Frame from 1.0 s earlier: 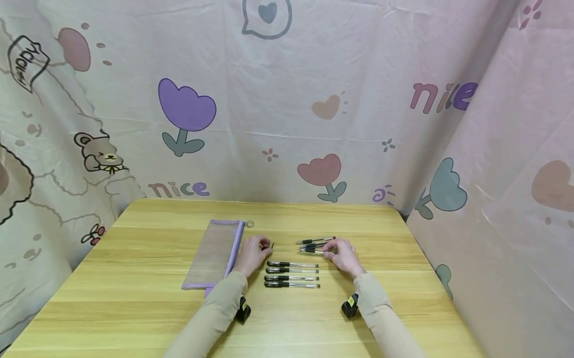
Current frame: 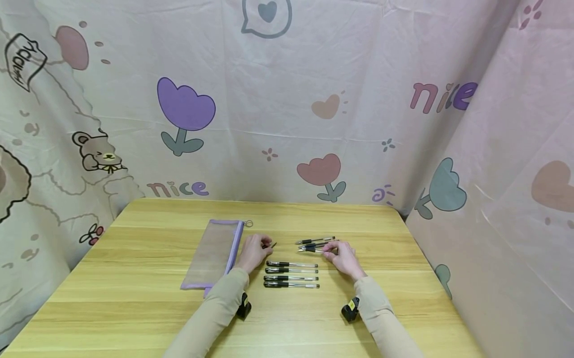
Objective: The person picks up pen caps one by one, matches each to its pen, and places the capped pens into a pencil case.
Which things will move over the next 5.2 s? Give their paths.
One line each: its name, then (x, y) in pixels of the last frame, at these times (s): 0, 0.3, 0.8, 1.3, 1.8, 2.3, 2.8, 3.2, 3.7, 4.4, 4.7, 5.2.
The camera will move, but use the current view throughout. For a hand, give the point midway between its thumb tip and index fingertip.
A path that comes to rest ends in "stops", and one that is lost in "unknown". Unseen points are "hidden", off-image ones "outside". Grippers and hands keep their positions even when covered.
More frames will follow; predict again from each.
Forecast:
clear pen with black grip: (316, 252) (315, 252) (316, 252) (317, 251) (316, 250) (311, 249) (306, 249) (303, 249) (303, 250) (305, 249) (303, 249) (301, 251)
clear pen cap with black clip: (272, 247) (272, 247) (272, 248) (272, 245) (269, 244) (271, 248) (276, 250) (277, 250) (280, 250) (278, 249) (281, 251) (283, 251)
right hand: (318, 255) (318, 255) (318, 255) (319, 255) (317, 253) (312, 252) (308, 253) (305, 253) stops

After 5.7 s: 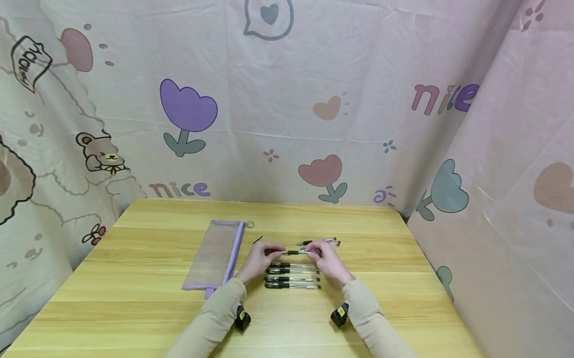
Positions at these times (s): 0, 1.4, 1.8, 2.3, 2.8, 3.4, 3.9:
clear pen cap with black clip: (283, 253) (285, 252) (283, 253) (278, 254) (276, 257) stops
right hand: (301, 256) (303, 256) (301, 256) (310, 261) (308, 266) (309, 266) (312, 260)

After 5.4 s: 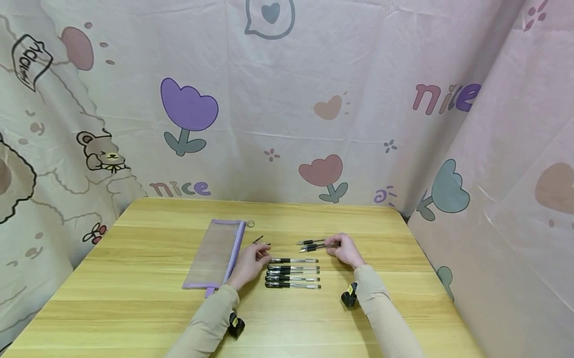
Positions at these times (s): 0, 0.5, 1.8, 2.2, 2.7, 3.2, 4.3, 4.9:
clear pen with black grip: (318, 246) (318, 246) (318, 247) (318, 248) (317, 248) (318, 248) (309, 242) (305, 243)
left hand: (264, 256) (264, 257) (253, 250) (250, 250) (249, 250) (248, 250) (263, 245) (268, 246)
right hand: (321, 250) (321, 251) (320, 252) (320, 252) (319, 253) (320, 253) (311, 247) (306, 247)

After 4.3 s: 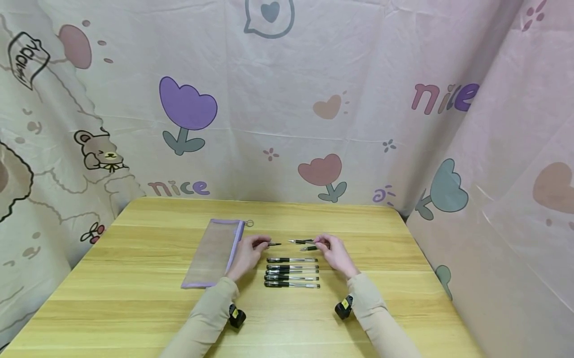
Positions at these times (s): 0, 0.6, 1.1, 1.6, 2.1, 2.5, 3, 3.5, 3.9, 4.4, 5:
clear pen with black grip: (309, 242) (304, 242) (304, 244) (301, 244) (299, 247) (299, 247) (298, 247) (294, 249) (295, 252) stops
left hand: (262, 244) (267, 245) (269, 245) (272, 247) (273, 249) (272, 249) (272, 248) (265, 249) (268, 252) stops
right hand: (310, 246) (306, 246) (304, 247) (302, 248) (301, 251) (300, 251) (299, 251) (304, 253) (307, 257) stops

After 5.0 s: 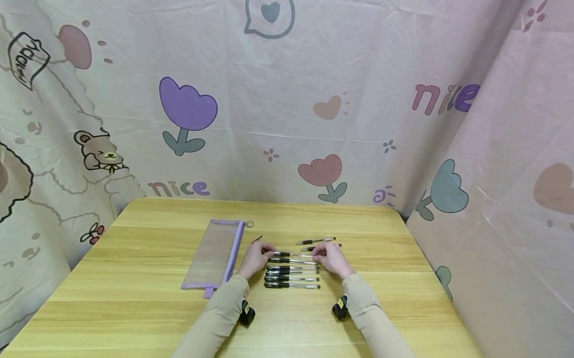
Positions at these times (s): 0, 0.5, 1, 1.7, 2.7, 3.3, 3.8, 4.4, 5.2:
left hand: (267, 254) (268, 254) (267, 253) (268, 252) (253, 245) stops
right hand: (307, 260) (308, 260) (308, 260) (315, 249) stops

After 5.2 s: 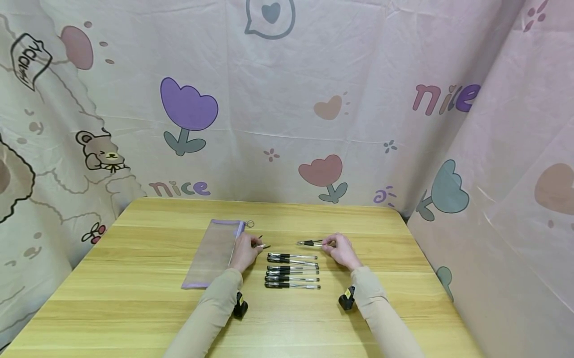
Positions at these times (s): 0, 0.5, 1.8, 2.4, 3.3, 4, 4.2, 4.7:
clear pen with black grip: (317, 245) (316, 244) (305, 244) (304, 243) (300, 244) stops
clear pen cap with black clip: (264, 248) (265, 245) (277, 244) (280, 243) stops
left hand: (255, 248) (256, 246) (268, 244) (271, 245) (274, 245) stops
right hand: (318, 249) (316, 249) (306, 248) (305, 248) (302, 247) stops

